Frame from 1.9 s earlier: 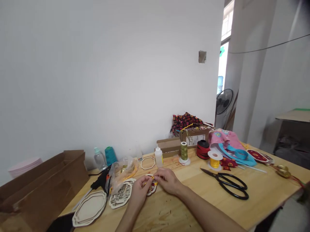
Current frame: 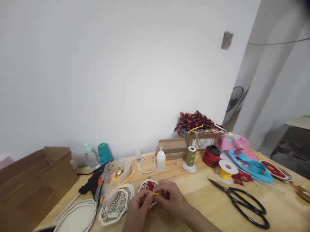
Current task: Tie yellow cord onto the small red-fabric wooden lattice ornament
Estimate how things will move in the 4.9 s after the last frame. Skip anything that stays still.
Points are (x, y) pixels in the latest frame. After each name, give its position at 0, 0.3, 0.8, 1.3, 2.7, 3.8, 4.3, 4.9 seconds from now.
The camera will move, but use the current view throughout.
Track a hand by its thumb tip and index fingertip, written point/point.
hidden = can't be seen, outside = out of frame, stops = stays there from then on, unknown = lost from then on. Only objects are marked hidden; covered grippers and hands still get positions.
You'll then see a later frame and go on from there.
left hand: (155, 191)/(157, 196) (153, 190)/(154, 197) (155, 192)/(157, 195) (157, 190)/(154, 204) (156, 193)/(161, 197) stops
right hand: (155, 195)/(153, 195) (157, 191)/(155, 191) (156, 192)/(154, 192) (157, 191)/(155, 192) (156, 194)/(158, 195) stops

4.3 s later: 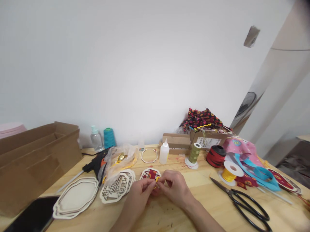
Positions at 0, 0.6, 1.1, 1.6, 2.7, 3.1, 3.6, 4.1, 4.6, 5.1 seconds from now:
red-fabric wooden lattice ornament: (150, 179) (150, 179) (150, 179) (150, 179) (150, 179) (150, 179) (150, 179) (150, 179) (154, 184) (151, 185)
left hand: (157, 181)/(160, 187) (157, 181)/(160, 187) (156, 180)/(160, 183) (155, 180)/(159, 180) (157, 183)/(160, 174) (160, 186)/(162, 175) (157, 181)/(159, 177) (156, 182)/(158, 179) (153, 177)/(155, 170) (155, 176)/(151, 170)
right hand: (160, 182)/(159, 187) (159, 183)/(157, 185) (162, 182)/(159, 185) (159, 183)/(156, 184) (160, 179)/(156, 181) (158, 178)/(160, 181) (158, 180)/(158, 182) (157, 180)/(158, 183) (162, 176)/(160, 180) (164, 175)/(160, 179)

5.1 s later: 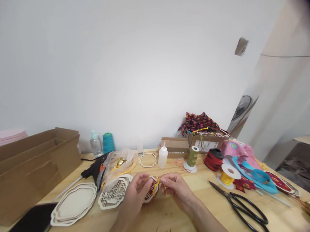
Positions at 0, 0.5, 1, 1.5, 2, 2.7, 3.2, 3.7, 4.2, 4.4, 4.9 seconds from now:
red-fabric wooden lattice ornament: (150, 189) (159, 218) (163, 214) (163, 212) (163, 213) (163, 215) (165, 220) stops
yellow cord: (158, 184) (160, 184) (155, 182) (156, 184) (156, 184) (160, 185) (161, 187) (157, 192) (157, 194) (157, 195) (157, 192)
left hand: (153, 180)/(150, 174) (164, 191)/(157, 179) (156, 185)/(157, 184) (157, 183)/(159, 192) (158, 182)/(159, 191) (160, 185)/(162, 196) (163, 190)/(166, 201) (159, 188)/(162, 198) (158, 187)/(161, 200) (159, 188)/(161, 201) (160, 188)/(159, 201)
right hand: (162, 179)/(158, 183) (165, 180)/(161, 183) (160, 183)/(156, 185) (162, 173)/(163, 177) (167, 168)/(166, 178) (162, 174)/(159, 177) (162, 174)/(160, 175) (161, 182)/(155, 183) (161, 182)/(157, 184) (161, 183)/(158, 185) (165, 177)/(160, 173)

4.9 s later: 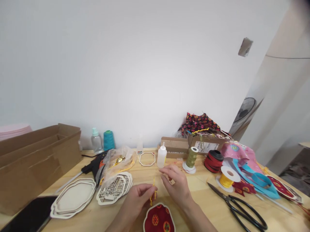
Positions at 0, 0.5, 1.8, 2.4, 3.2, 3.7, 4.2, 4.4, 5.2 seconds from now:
red-fabric wooden lattice ornament: (159, 220) (153, 216) (153, 222) (155, 228) (153, 221) (152, 222) (148, 219) (148, 220) (151, 223)
yellow cord: (154, 191) (145, 189) (144, 198) (147, 198) (151, 188) (151, 196) (148, 188) (149, 189) (155, 194)
left hand: (157, 187)/(156, 200) (148, 184)/(152, 188) (148, 191)/(152, 200) (150, 200)/(157, 209) (152, 193)/(155, 189) (149, 192)/(152, 197) (147, 188)/(147, 198) (149, 190)/(153, 193) (151, 196)/(152, 205)
right hand: (163, 176)/(157, 172) (151, 195)/(146, 188) (148, 192)/(147, 193) (147, 200)/(145, 196) (151, 189)/(152, 188) (150, 189)/(150, 190) (151, 189)/(149, 192) (151, 188)/(150, 191) (152, 189)/(152, 193)

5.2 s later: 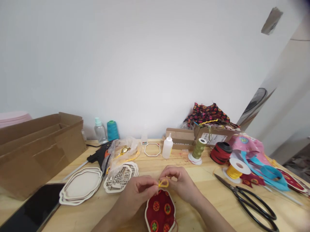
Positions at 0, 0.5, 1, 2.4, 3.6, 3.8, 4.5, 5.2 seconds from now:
red-fabric wooden lattice ornament: (160, 212) (154, 207) stops
yellow cord: (163, 184) (154, 180) (160, 186) (158, 180) (160, 185) (158, 182) (161, 186) (158, 181)
left hand: (159, 186)/(161, 195) (153, 177)/(156, 182) (157, 186)/(160, 196) (156, 181)/(155, 193) (157, 184)/(160, 190) (154, 179)/(157, 183) (157, 184)/(162, 189) (155, 181)/(158, 184)

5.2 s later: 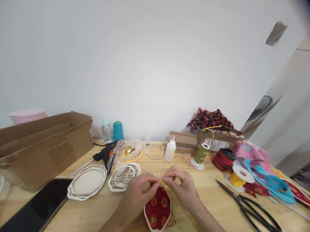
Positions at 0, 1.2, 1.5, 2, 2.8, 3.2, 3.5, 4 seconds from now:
left hand: (158, 182)/(162, 186) (157, 179)/(159, 184) (158, 179)/(161, 183) (160, 182)/(164, 179) (159, 185)/(165, 185) (161, 185)/(165, 186) (160, 181)/(160, 192) (161, 184)/(164, 181)
right hand: (164, 178)/(164, 183) (167, 180)/(168, 183) (162, 181)/(160, 181) (164, 180)/(160, 182) (163, 185)/(156, 184) (163, 183)/(161, 186) (164, 182)/(162, 186) (165, 181)/(164, 185)

